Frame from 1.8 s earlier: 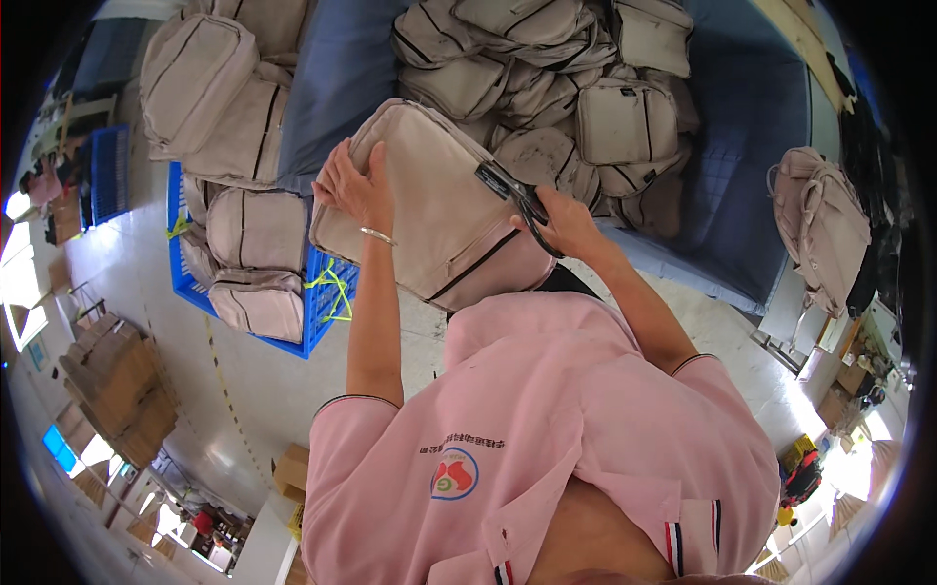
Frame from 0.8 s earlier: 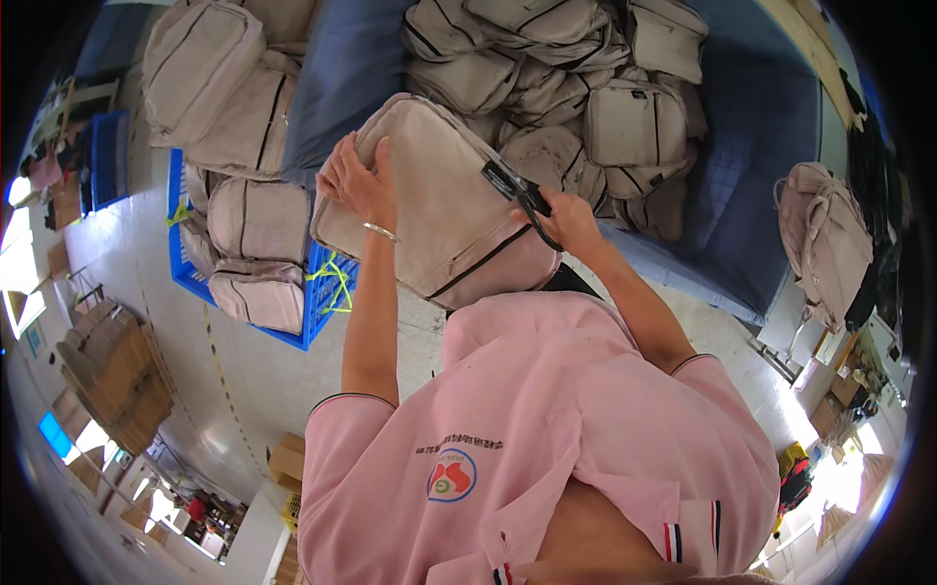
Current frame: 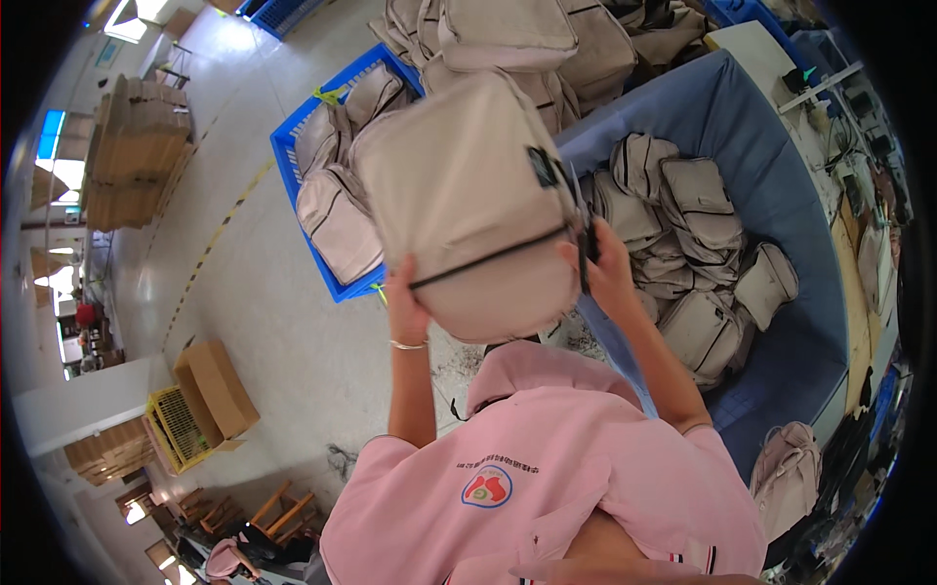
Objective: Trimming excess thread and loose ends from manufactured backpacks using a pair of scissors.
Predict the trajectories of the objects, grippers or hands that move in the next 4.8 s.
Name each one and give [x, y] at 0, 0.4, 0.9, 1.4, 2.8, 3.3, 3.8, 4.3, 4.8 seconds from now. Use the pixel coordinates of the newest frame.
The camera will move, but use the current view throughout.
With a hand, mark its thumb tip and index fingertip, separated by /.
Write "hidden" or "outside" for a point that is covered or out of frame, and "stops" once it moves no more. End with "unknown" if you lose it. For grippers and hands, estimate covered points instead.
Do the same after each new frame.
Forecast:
black-handled scissors: [586, 234] [594, 218] [695, 401] [697, 452] [704, 461] [684, 513] outside outside outside
beige backpack with black label: [471, 208] [314, 93] [367, 96] stops
beige backpack with black zipper: [622, 212] [622, 212] [622, 212] [622, 212] [680, 328] [753, 499] outside outside [695, 556]
left hand: [408, 255]/[408, 242] [276, 151]/[277, 154] [724, 263]/[748, 217] [746, 355]/[753, 353] [650, 279]/[651, 274] [715, 324]/[737, 320] [663, 466]/[669, 468] [652, 484]/[671, 474] [771, 256]/[774, 256]
right hand: [562, 250]/[582, 245] [570, 221]/[575, 217] [684, 388]/[678, 398] [689, 457]/[695, 458] [695, 459]/[698, 465] [685, 497]/[680, 498] outside outside outside

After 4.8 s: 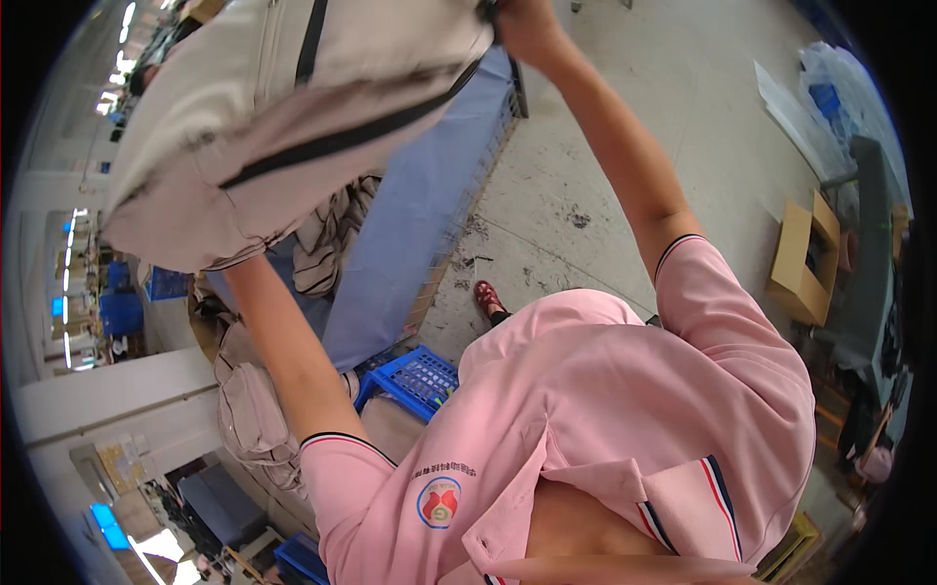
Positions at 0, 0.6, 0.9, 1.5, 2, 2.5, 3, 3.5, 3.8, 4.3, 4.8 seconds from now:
black-handled scissors: [489, 10] [379, 152] [413, 116] [492, 211] [490, 136] [438, 135] [430, 140] [442, 139] [425, 124] [443, 112] [441, 134]
beige backpack with black zipper: [300, 117] [351, 191] [329, 174] [401, 188] [398, 189] [385, 188] [399, 201] [383, 192] [384, 183] [392, 185] [392, 186]
left hand: [239, 208]/[243, 199] [404, 316]/[408, 308] [333, 244]/[315, 242] [363, 226]/[360, 235] [367, 232]/[359, 240] [344, 142]/[345, 143] [374, 160]/[373, 164] [364, 116]/[368, 126] [357, 110]/[354, 118] [394, 124]/[392, 122] [395, 123]/[392, 122]
right hand: [445, 1]/outside [395, 158]/[387, 146] [386, 145]/[394, 131] [469, 222]/[473, 218] [474, 139]/[481, 136] [433, 149]/[436, 140] [425, 152]/[437, 143] [428, 154]/[444, 149] [414, 137]/[427, 132] [425, 124]/[445, 129] [435, 150]/[465, 136]

